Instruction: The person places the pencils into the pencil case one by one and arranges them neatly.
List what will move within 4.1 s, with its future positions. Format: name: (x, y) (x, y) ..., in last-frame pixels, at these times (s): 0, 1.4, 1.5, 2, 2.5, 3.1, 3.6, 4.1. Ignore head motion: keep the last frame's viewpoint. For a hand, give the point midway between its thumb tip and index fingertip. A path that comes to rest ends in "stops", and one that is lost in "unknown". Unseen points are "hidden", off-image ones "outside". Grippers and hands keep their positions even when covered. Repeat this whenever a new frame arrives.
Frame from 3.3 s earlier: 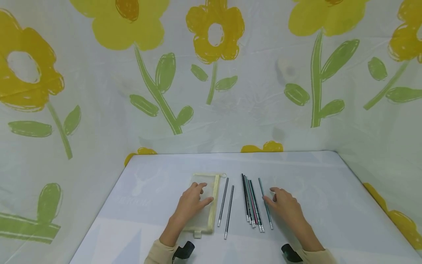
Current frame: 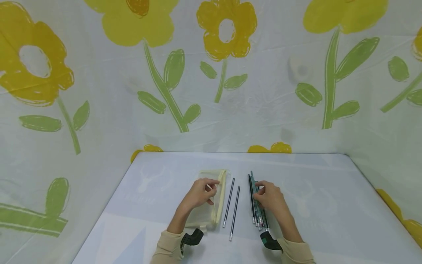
green striped pencil: (258, 199) (231, 200) (231, 200) (227, 199) (223, 200) hidden hidden hidden
right hand: (255, 191) (228, 192) (227, 192) (225, 189) (224, 187) (229, 190) (234, 194) (254, 195)

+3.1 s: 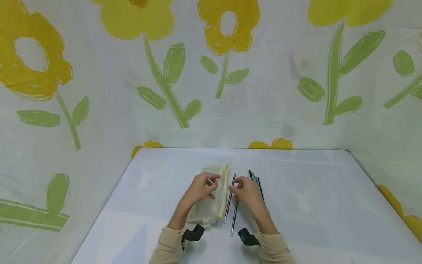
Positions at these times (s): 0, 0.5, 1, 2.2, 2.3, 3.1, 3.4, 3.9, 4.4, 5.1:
dark striped pencil: hidden hidden (263, 203) (267, 203) (267, 203) (268, 203) (269, 203) (269, 202) (264, 202) (251, 201)
right hand: (230, 186) (235, 190) (255, 191) (268, 197) (267, 197) (267, 198) (268, 197) (268, 196) (263, 194) (249, 193)

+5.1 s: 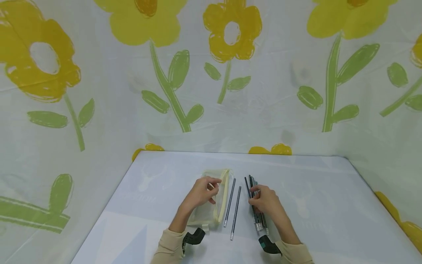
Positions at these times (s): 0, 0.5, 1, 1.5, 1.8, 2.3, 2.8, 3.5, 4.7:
dark striped pencil: (252, 205) (240, 205) (232, 203) (228, 200) (226, 200) (223, 200) hidden hidden hidden
right hand: (250, 197) (236, 197) (229, 194) (227, 189) (225, 188) (224, 188) (223, 190) (240, 195) (253, 199)

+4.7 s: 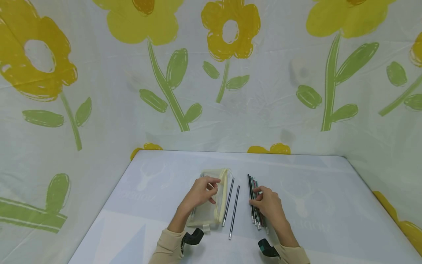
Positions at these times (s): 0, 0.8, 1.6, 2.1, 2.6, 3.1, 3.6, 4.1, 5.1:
dark striped pencil: (261, 206) (262, 206) (261, 206) (260, 206) (247, 203) (237, 203) (230, 201) (225, 198) hidden
right hand: (252, 198) (253, 198) (253, 198) (252, 197) (245, 196) (234, 195) (227, 193) (223, 189) (219, 188)

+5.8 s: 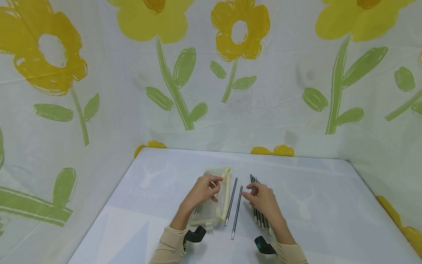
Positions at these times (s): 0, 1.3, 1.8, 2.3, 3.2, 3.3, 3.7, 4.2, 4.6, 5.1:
green striped pencil: hidden (274, 208) (274, 209) (275, 209) (272, 208) (271, 207) (264, 206) (252, 204) (242, 202) (231, 199)
right hand: (244, 193) (271, 200) (273, 204) (273, 205) (271, 203) (270, 202) (262, 201) (250, 199) (240, 197) (228, 195)

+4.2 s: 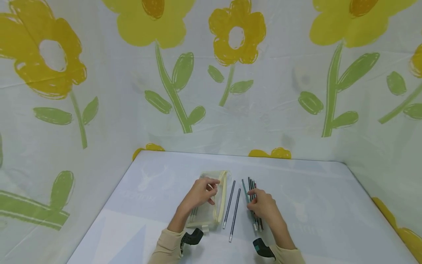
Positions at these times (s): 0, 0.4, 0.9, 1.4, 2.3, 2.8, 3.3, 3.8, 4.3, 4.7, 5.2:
green striped pencil: (249, 206) (240, 204) (228, 202) (223, 200) hidden hidden hidden hidden hidden hidden hidden
right hand: (248, 201) (237, 199) (226, 197) (222, 191) (221, 192) (234, 198) (238, 205) (234, 209) stops

